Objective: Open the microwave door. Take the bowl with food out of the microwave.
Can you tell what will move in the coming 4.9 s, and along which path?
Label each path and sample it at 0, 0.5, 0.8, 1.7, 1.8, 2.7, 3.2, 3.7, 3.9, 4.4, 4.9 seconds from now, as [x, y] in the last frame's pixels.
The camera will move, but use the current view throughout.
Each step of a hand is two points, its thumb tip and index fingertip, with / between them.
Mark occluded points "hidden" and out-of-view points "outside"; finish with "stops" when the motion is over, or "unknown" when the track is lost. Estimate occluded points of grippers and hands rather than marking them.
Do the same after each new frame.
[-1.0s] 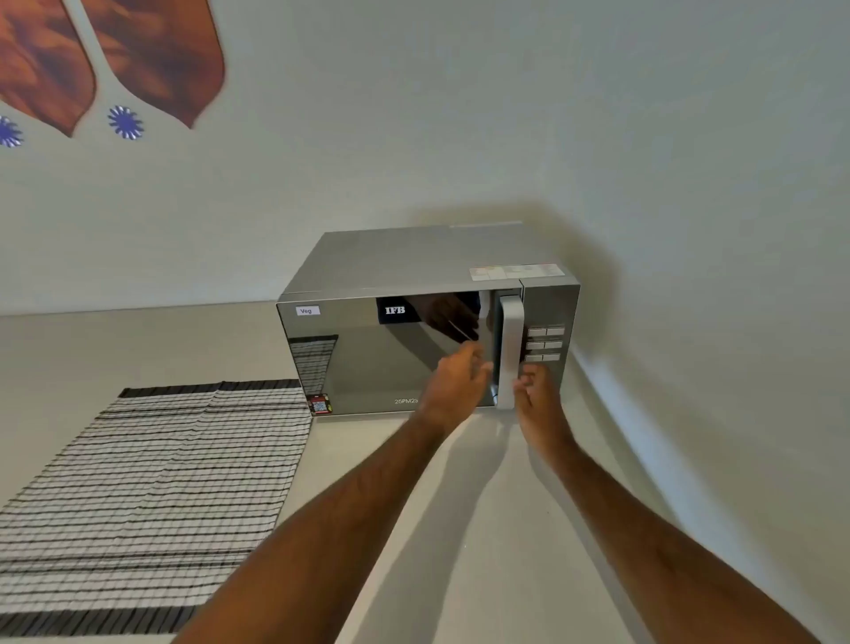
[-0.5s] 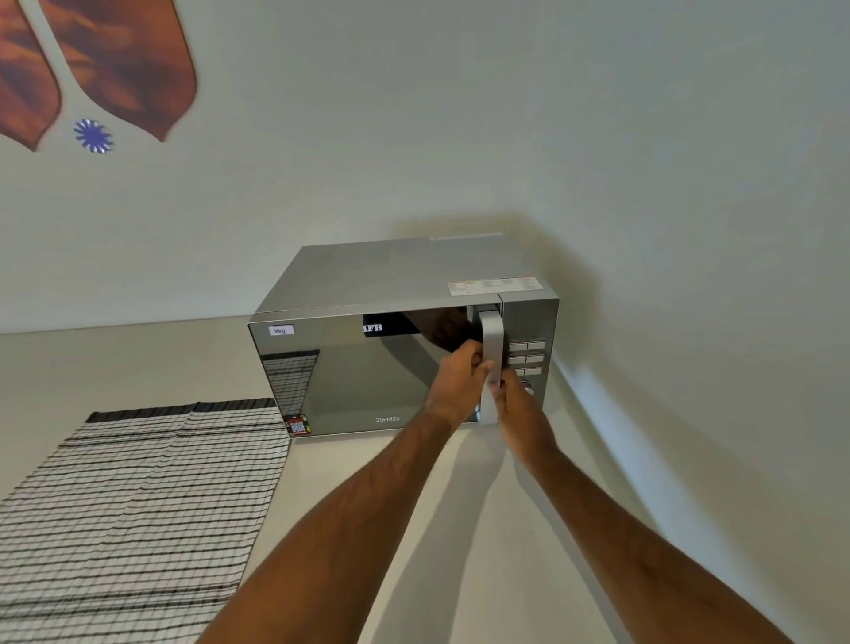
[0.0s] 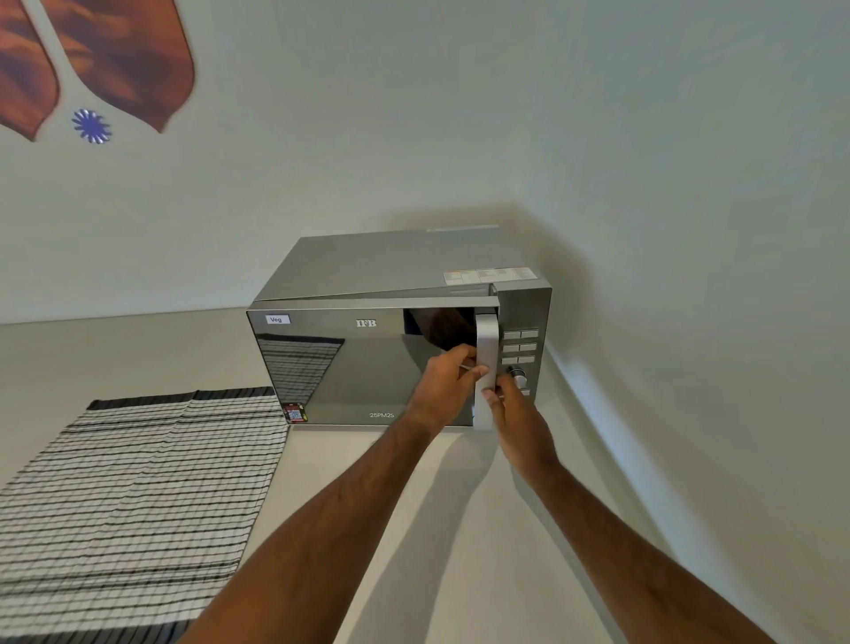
mirrored microwave door with silver handle: [379, 367] [371, 388] [358, 405] [293, 441] [273, 446] [206, 456] stops
left hand: [482, 368]/[479, 359] [468, 409]/[471, 401] [441, 452]/[447, 445] [211, 479]/[234, 532] [168, 482]/[206, 533] [394, 396]/[368, 383] [371, 346]/[369, 344] [360, 323]/[352, 328] [365, 323]/[354, 322] [368, 329]/[354, 323] [370, 341]/[371, 336]
right hand: [486, 389]/[488, 386] [477, 440]/[482, 430] [454, 484]/[472, 489] [439, 484]/[445, 463] [440, 474]/[449, 445] [428, 433]/[436, 409] [408, 367]/[408, 364] [407, 324]/[406, 335] [404, 326]/[406, 342] [399, 327]/[404, 333] [415, 342]/[412, 349]

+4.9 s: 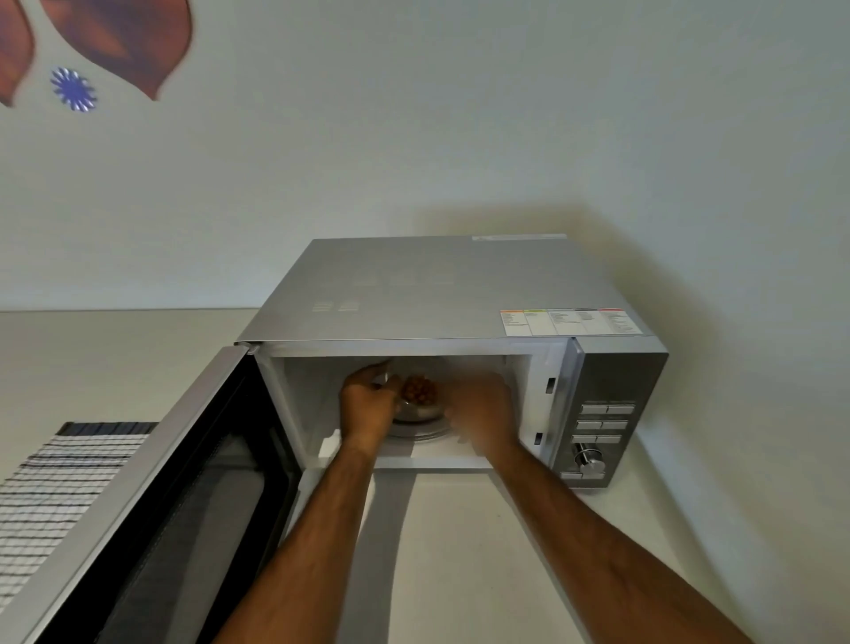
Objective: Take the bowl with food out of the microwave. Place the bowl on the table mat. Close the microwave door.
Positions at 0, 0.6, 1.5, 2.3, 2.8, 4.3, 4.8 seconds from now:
mirrored microwave door with silver handle: [179, 518] [179, 518] [179, 518] [179, 518] [179, 518] [179, 518] [353, 516]
glass bowl with orange food: [417, 392] [424, 487] outside outside outside outside outside
left hand: [393, 382]/[394, 374] [388, 477]/[380, 448] outside outside outside outside outside
right hand: [451, 388]/[447, 398] [462, 487]/[469, 493] outside outside outside outside unknown

